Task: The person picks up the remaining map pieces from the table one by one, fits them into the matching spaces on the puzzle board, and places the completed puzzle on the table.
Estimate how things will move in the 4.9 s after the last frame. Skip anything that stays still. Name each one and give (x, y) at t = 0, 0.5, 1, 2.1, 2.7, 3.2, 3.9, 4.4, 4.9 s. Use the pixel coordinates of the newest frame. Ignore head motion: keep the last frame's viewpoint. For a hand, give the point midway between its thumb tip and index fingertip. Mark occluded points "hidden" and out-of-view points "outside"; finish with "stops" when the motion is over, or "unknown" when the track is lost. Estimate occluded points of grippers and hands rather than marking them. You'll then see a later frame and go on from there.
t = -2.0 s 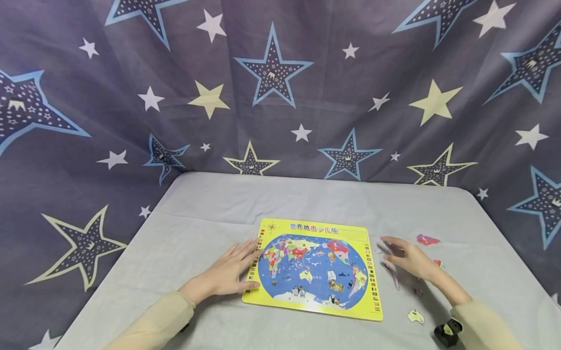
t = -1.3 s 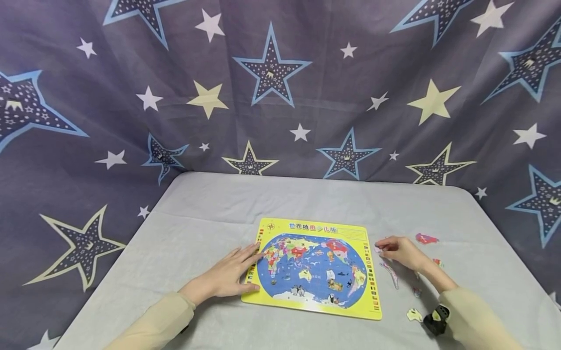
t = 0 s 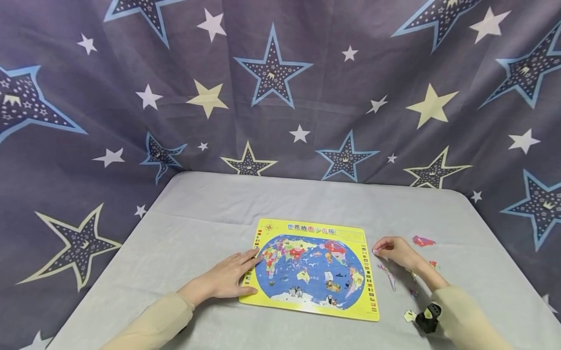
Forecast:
small pink map piece: (376, 252) (371, 249) (353, 246) (325, 243) (323, 246) stops
right hand: (367, 249) (363, 246) (345, 244) (320, 240) (317, 243) stops

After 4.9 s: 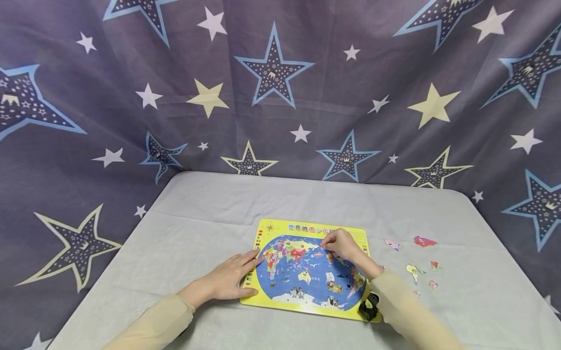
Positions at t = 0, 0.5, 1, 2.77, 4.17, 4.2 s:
right hand: (316, 244) (317, 246) (318, 247) (393, 238) (414, 242) (414, 242)

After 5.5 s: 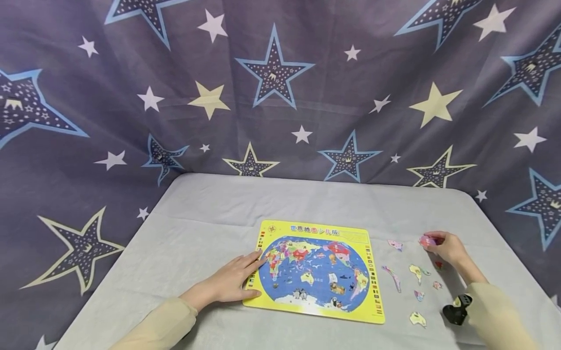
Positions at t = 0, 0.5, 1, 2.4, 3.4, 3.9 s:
large red map piece: (428, 241) (428, 241) (430, 241) (379, 236) (353, 238) (344, 242)
right hand: (419, 241) (420, 241) (428, 239) (373, 230) (347, 233) (340, 237)

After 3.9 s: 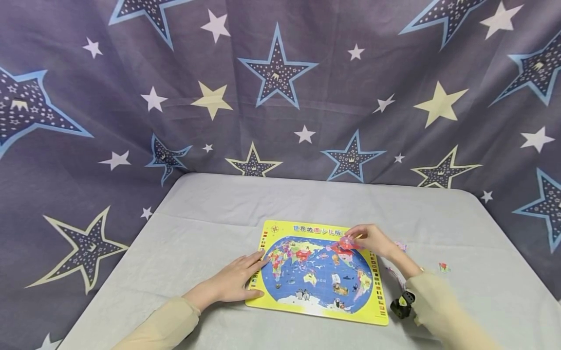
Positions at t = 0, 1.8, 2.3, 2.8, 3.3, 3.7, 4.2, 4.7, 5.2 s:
right hand: (343, 238) (334, 245) (333, 245) (332, 247) (332, 247) (332, 246) (336, 246) (346, 244) (360, 244)

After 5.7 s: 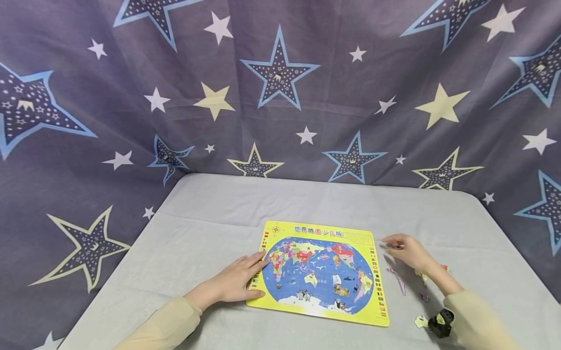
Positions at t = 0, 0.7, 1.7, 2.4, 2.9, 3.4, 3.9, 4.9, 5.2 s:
wide pale pink map piece: hidden (399, 245) (399, 246) (399, 246) (400, 246) (399, 248) (398, 249) (377, 249) (372, 250)
right hand: (377, 245) (388, 245) (392, 246) (391, 247) (391, 248) (390, 248) (391, 249) (367, 249) (363, 250)

